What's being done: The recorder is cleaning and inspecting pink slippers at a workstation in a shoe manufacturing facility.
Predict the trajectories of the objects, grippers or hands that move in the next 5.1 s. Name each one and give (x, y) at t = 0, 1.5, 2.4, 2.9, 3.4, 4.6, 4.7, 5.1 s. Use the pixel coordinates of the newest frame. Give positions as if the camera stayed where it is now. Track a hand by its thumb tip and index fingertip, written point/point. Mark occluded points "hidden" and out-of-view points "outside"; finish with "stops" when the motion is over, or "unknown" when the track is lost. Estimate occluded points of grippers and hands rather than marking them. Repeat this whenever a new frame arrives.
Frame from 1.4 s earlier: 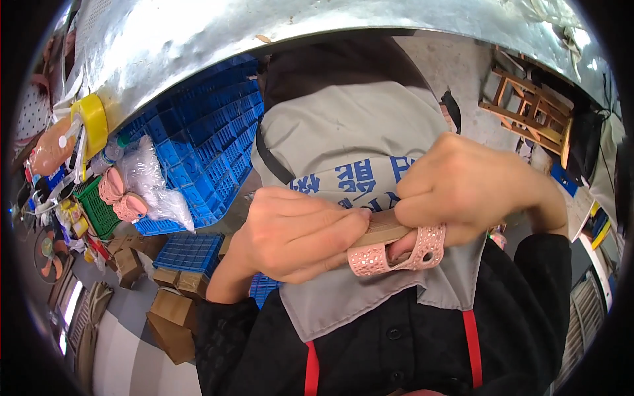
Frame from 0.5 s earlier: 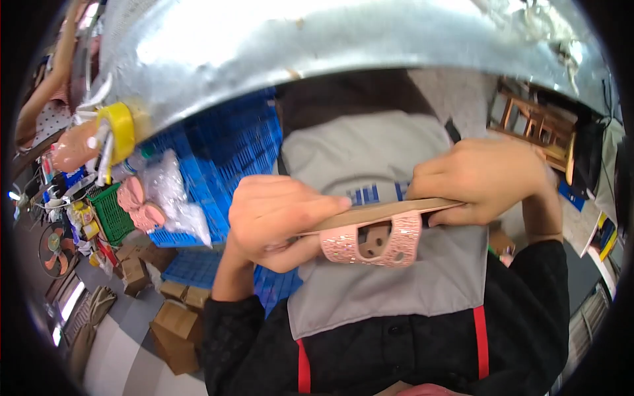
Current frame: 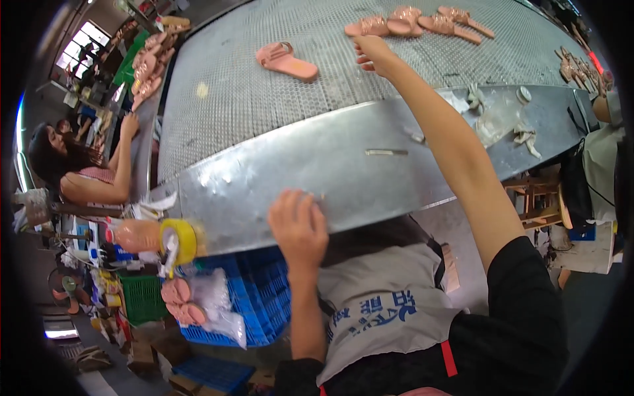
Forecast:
pink rhinestone slipper: (374, 28) (349, 187) (366, 218) (352, 213) (361, 232) (386, 238) stops
left hand: (314, 209)/(308, 196) (266, 178)/(272, 165) (307, 151)/(324, 163) (294, 174)/(315, 173) (286, 227)/(304, 215) (383, 294)/(374, 255) (382, 295)/(372, 255) (370, 260)/(378, 244)
right hand: (349, 37)/(353, 47) (384, 216)/(338, 218) (401, 221)/(364, 194) (384, 253)/(365, 229) (406, 254)/(403, 224) (384, 271)/(391, 211) (383, 267)/(395, 206) (385, 258)/(399, 207)

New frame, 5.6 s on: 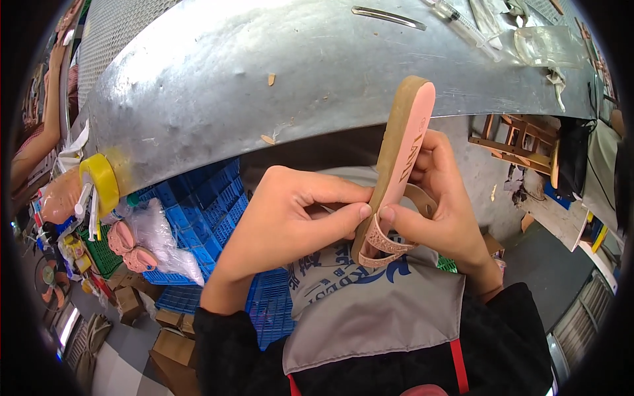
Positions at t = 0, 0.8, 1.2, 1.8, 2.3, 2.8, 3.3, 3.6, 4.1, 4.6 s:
pink rhinestone slipper: (394, 173) (398, 186) (412, 202) (447, 216) (432, 214) (413, 219) (392, 177) (386, 184) (418, 191) (427, 184)
left hand: (363, 209)/(371, 201) (370, 224)/(377, 213) (366, 243)/(376, 229) (374, 265)/(396, 221) (376, 235)/(360, 229) (346, 225)/(324, 230) (366, 224)/(321, 145) (336, 209)/(306, 150) (367, 212)/(350, 170) (402, 197)/(397, 171)
right hand: (386, 214)/(398, 134) (391, 227)/(402, 143) (386, 246)/(406, 160) (487, 196)/(486, 165) (466, 194)/(467, 174) (449, 203)/(435, 175) (449, 190)/(423, 163) (445, 189)/(413, 166) (454, 222)/(428, 160) (455, 214)/(424, 153)

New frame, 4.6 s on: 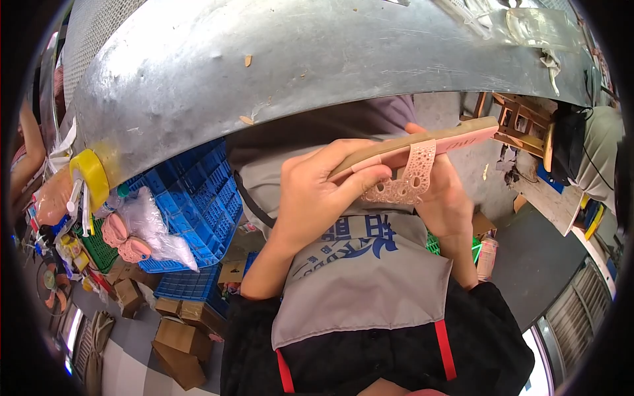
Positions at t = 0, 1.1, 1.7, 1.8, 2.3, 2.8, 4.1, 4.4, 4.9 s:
pink rhinestone slipper: (411, 160) (466, 147) (469, 147) (472, 148) (471, 149) (483, 147) (482, 178) (476, 177) (472, 175)
left hand: (384, 174)/(379, 147) (416, 126)/(429, 123) (421, 113)/(446, 113) (423, 113)/(449, 114) (421, 122)/(446, 122) (432, 122)/(459, 122) (432, 124)/(463, 136) (427, 121)/(457, 132) (434, 115)/(460, 127)
right hand: (440, 192)/(409, 130) (479, 143)/(468, 126) (474, 139)/(492, 85) (477, 151)/(501, 89) (470, 148)/(498, 93) (483, 149)/(511, 88) (458, 165)/(505, 110) (452, 169)/(504, 112) (446, 164)/(492, 120)

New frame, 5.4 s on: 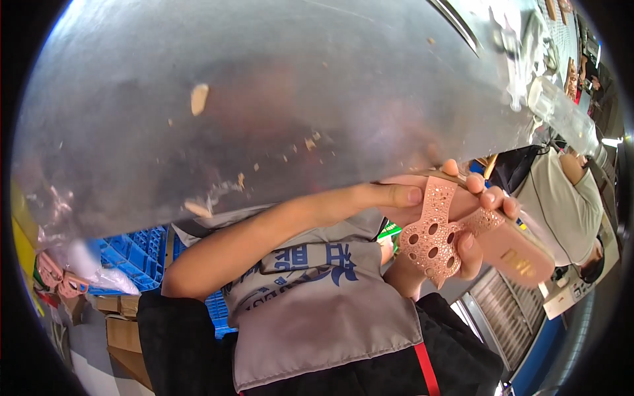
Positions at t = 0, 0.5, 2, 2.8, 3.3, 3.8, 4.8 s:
pink rhinestone slipper: (461, 226) (430, 296) (287, 244) (346, 347) (338, 348) (476, 19) hidden
left hand: (405, 193)/(417, 185) (375, 257)/(377, 241) (274, 339)/(286, 304) (286, 263)/(362, 170) (277, 300)/(339, 219) (121, 198)/(95, 70) (188, 102)/(190, 65)
right hand: (467, 244)/(513, 205) (427, 274)/(488, 256) (343, 244)/(335, 212) (355, 280)/(365, 272) (389, 294)/(403, 202) (437, 151)/(397, 66) unknown

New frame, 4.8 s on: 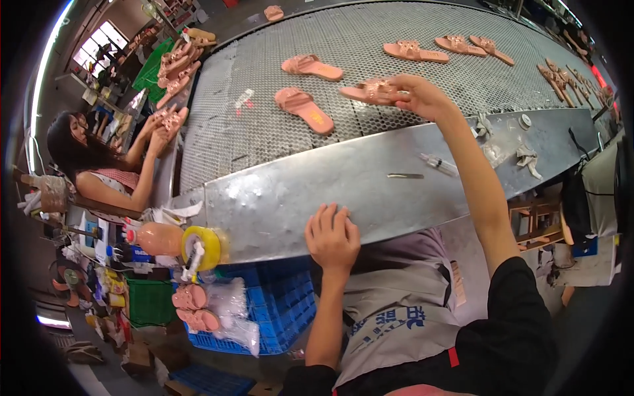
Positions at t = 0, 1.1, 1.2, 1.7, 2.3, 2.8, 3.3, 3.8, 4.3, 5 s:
pink rhinestone slipper: (378, 93) (412, 240) (413, 241) (414, 244) (401, 235) (417, 240) (443, 254) (460, 245) (472, 250) (479, 263)
left hand: (344, 222)/(345, 212) (412, 293)/(401, 262) (409, 291)/(400, 265) (402, 288)/(397, 268) (386, 277)/(376, 256) (406, 282)/(400, 250) (420, 277)/(423, 267) (426, 248)/(434, 252) (427, 244)/(453, 250) (433, 247)/(457, 266)
right hand: (395, 80)/(391, 84) (406, 264)/(431, 209) (406, 264)/(435, 210) (408, 264)/(434, 215) (432, 305)/(410, 255) (418, 280)/(441, 229) (433, 271)/(430, 255) (444, 249)/(449, 235) (448, 244)/(459, 219) (445, 244)/(459, 223)

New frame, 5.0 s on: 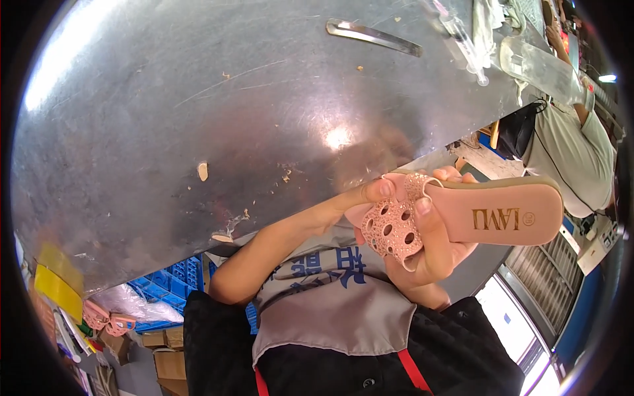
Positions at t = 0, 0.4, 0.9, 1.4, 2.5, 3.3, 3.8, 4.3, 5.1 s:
pink rhinestone slipper: (448, 213) (441, 175) (427, 236) (412, 232) (378, 179) (413, 198) (390, 178) (394, 203) (360, 232)
left hand: (388, 184)/(405, 189) (380, 159)/(390, 150) (376, 262)/(373, 243) (346, 245)/(342, 226) (353, 200)/(347, 182) (368, 187)/(368, 173) (347, 171)/(336, 144) (354, 232)/(342, 213) (358, 191)/(359, 160)
right hand: (424, 205)/(452, 169) (433, 176)/(454, 151) (418, 244)/(447, 206) (393, 252)/(421, 212) (380, 187)/(375, 153) (399, 192)/(405, 182) (372, 172)/(379, 160) (408, 204)/(404, 163) (365, 224)/(351, 177)

